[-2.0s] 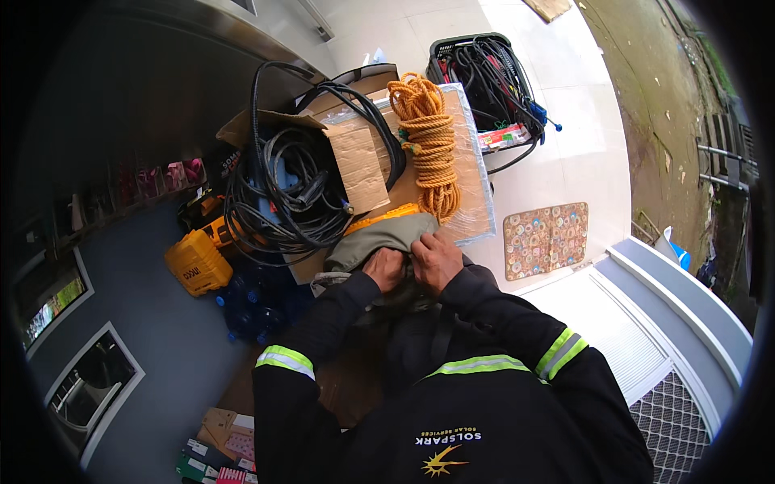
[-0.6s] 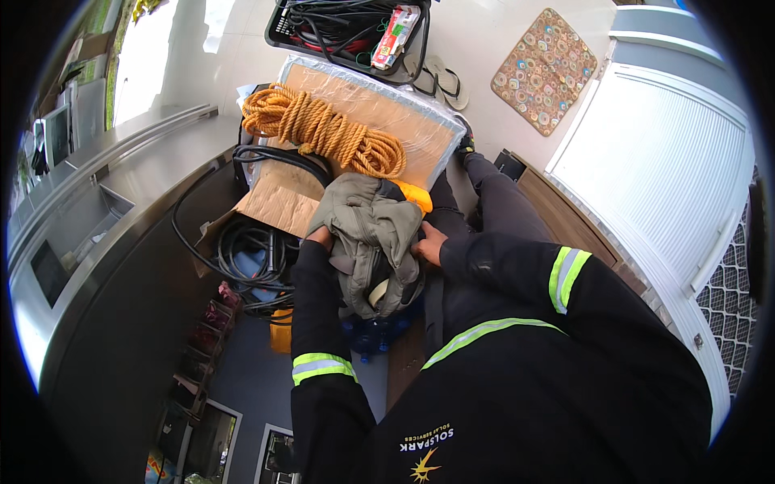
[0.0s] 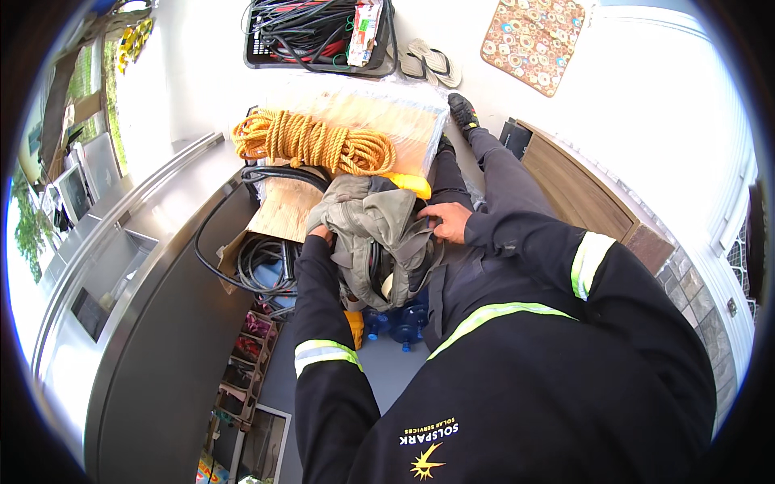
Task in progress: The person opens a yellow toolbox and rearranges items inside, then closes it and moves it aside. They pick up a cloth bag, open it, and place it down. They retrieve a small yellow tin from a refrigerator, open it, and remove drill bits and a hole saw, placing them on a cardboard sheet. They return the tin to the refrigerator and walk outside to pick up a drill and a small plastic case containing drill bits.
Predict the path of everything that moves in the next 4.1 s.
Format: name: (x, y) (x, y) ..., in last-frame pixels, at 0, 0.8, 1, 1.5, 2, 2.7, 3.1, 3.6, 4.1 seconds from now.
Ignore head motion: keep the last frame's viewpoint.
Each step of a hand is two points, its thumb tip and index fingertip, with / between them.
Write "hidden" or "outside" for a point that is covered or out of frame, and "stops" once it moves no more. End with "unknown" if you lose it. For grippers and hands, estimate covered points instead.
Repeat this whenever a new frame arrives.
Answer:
olive-gray cloth bag: (375, 238) (388, 228) (388, 227) (387, 223) (387, 223) (387, 223) (375, 247) (383, 228) (377, 198)
left hand: (332, 222)/(335, 211) (356, 237)/(357, 233) (357, 247)/(357, 243) (336, 259)/(322, 250) (334, 253)/(332, 250) (382, 307)/(386, 301) (394, 268)/(395, 247) (419, 243)/(410, 239) (416, 220)/(412, 214)
right hand: (435, 228)/(419, 217) (478, 186)/(472, 182) (508, 164)/(504, 160) (523, 149)/(515, 145) (518, 130)/(510, 126) (475, 117)/(465, 115) (410, 240)/(379, 253) (345, 222)/(344, 221) (330, 219)/(337, 217)

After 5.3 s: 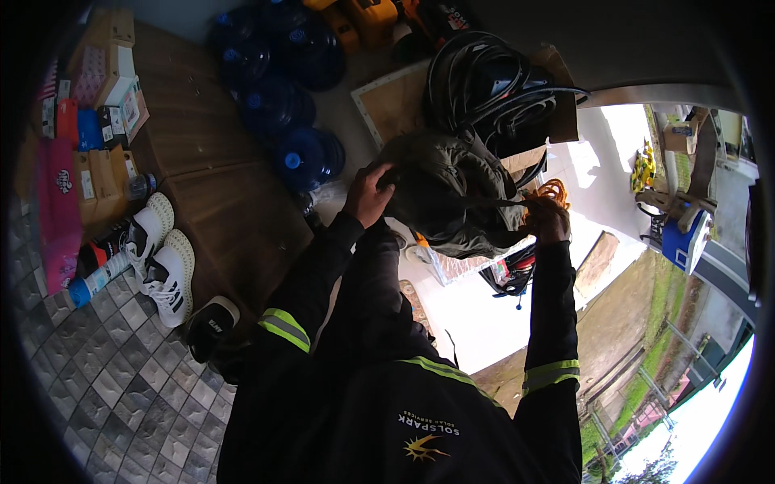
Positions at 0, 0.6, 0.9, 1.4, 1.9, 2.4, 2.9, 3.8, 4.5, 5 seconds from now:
olive-gray cloth bag: (449, 194) (450, 193) (442, 197) (428, 208) (433, 205) (427, 191) (442, 198) (455, 204) stops
left hand: (392, 184)/(386, 164) (391, 196)/(385, 187) (394, 199)/(388, 193) (402, 188)/(398, 189) (396, 178)/(389, 174) (386, 177)/(391, 178) (398, 175)/(396, 174) (357, 169)/(353, 164) (334, 124)/(320, 116) (425, 293)/(417, 287)
right hand: (535, 207)/(528, 198) (418, 193)/(407, 177) (391, 189)/(386, 172) (408, 178)/(398, 174) (406, 175)/(391, 166) (422, 219)/(418, 216) (462, 296)/(459, 290) (407, 345)/(407, 342) (420, 365)/(419, 364) (461, 387)/(460, 385)

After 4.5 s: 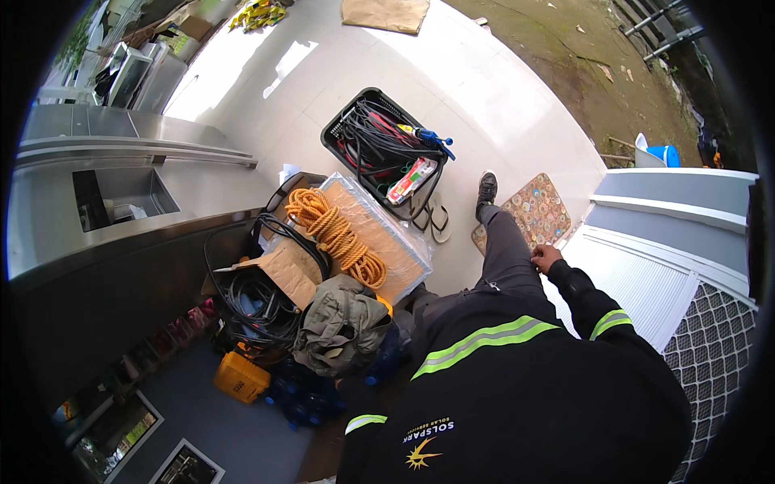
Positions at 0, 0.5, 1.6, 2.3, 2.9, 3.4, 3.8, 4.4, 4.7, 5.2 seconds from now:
stainless steel refrigerator door: (127, 125) (127, 125) (127, 125) (127, 125) (80, 181) (77, 186) (88, 149) (92, 72) (97, 46) (106, 46)
yellow square tin: hidden hidden hidden hidden hidden hidden hidden (77, 92) (77, 92) (89, 58)
yellow square tin lid: hidden hidden hidden hidden hidden hidden hidden (66, 97) (66, 97) (87, 59)
left hand: (332, 376)/(330, 383) (436, 299)/(434, 303) (430, 99)/(425, 105) (135, 135)/(136, 160) (128, 184)/(132, 195) (132, 170)/(126, 185) (145, 121)/(140, 127) (206, 26)/(201, 31) (164, 46)/(161, 50) (93, 45)/(70, 63)
right hand: (532, 259)/(532, 257) (572, 166)/(570, 167) (515, 46)/(513, 47) (399, 5)/(401, 7) (267, 2)/(269, 4) (283, 16)/(286, 17) (188, 26)/(186, 31) (125, 11)/(118, 23) (139, 8)/(134, 9) (139, 6)/(136, 7)

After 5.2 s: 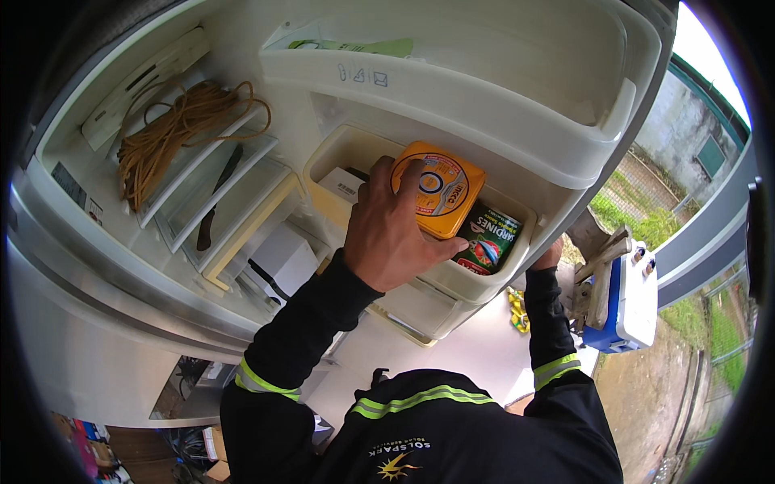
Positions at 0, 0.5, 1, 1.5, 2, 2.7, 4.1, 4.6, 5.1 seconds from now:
stainless steel refrigerator door: (478, 151) (453, 152) (465, 142) (455, 141) (449, 150) stops
yellow square tin: (434, 196) (386, 212) (313, 209) (241, 275) (379, 364) (413, 376) (389, 410) (385, 411) (394, 410)
yellow square tin lid: (434, 185) (342, 185) (259, 183) (155, 284) (365, 358) (403, 377) (366, 414) (357, 417) (372, 417)
left hand: (447, 241)/(416, 163) (405, 193)/(367, 151) (327, 207)/(288, 173) (235, 350)/(192, 258) (385, 402)/(349, 350) (407, 423)/(401, 338) (405, 429)/(387, 383) (379, 366)/(361, 370) (387, 369)/(375, 372)
right hand: (538, 230)/(538, 218) (468, 300)/(519, 265) (462, 305)/(497, 270) (486, 292)/(521, 259) (427, 399)/(380, 310) (443, 400)/(395, 332) (422, 425)/(363, 365) (420, 423)/(367, 368) (437, 422)/(383, 367)

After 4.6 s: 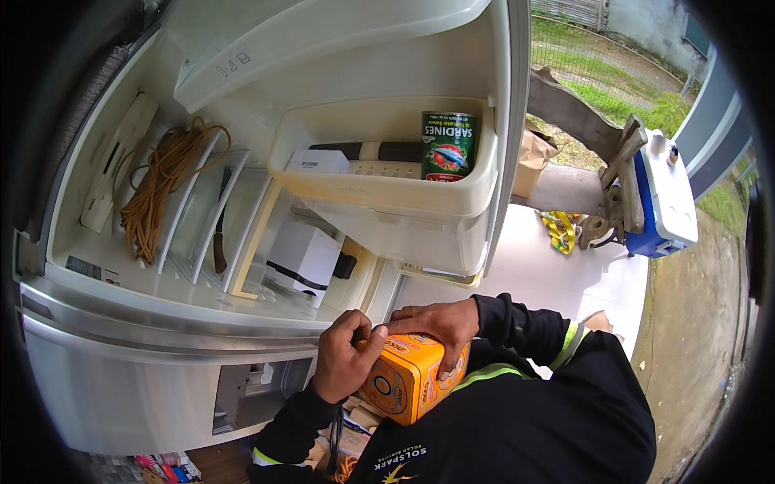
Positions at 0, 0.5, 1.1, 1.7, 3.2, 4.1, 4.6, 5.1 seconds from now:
yellow square tin: (414, 373) (423, 376) (427, 382) (454, 354) (523, 339) (608, 324) (614, 327) (615, 336)
yellow square tin lid: (385, 385) (400, 383) (413, 390) hidden (446, 386) (539, 362) (572, 363) (548, 340)
left hand: (380, 330)/(365, 337) (389, 331)/(379, 336) (447, 350)/(438, 342) (446, 358)/(451, 338) (480, 370)/(494, 315) (567, 365)/(560, 309) (598, 378)/(591, 330) (598, 410)/(598, 355)
right hand: (441, 380)/(375, 334) (461, 376)/(390, 329) (459, 361)/(426, 350) (456, 354)/(404, 330) (524, 372)/(522, 294) (586, 372)/(579, 304) (595, 373)/(593, 300) (605, 367)/(595, 305)

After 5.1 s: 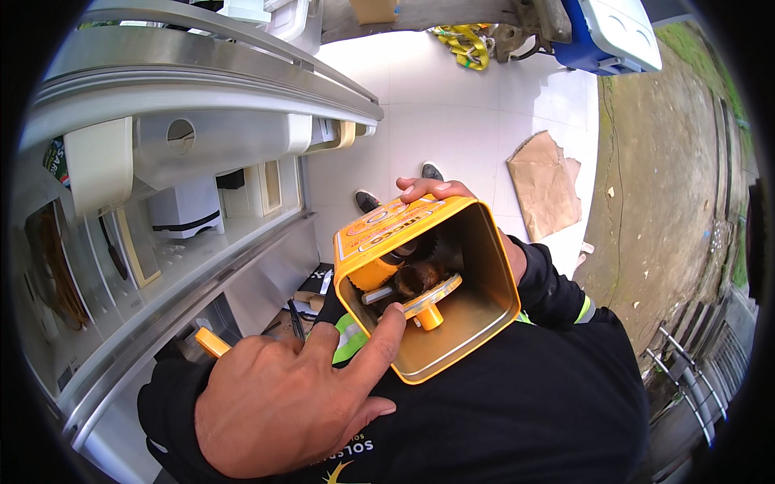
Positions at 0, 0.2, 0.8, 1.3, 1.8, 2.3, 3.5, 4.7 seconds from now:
yellow square tin: (424, 286) (435, 279) (525, 265) (566, 257) (548, 216) (538, 214) stops
yellow square tin lid: (216, 345) (224, 326) (404, 178) (508, 168) (526, 172) (538, 176) stops
yellow hole saw with arbor: (375, 271) (375, 271) (375, 271) (375, 271) (375, 271) hidden (530, 209) (533, 194)
left hand: (391, 413)/(396, 314) (387, 393)/(405, 308) (446, 106)/(435, 128) (541, 163)/(525, 157) (544, 179)/(538, 171) (540, 214)/(541, 212) (532, 210)/(529, 205) (540, 195)/(527, 193)
right hand: (456, 301)/(421, 188) (458, 299)/(435, 180) (482, 295)/(548, 235) (539, 262)/(569, 259) (530, 220)/(552, 223) (521, 215)/(543, 219) (534, 240)/(546, 235) (528, 212)/(526, 215)

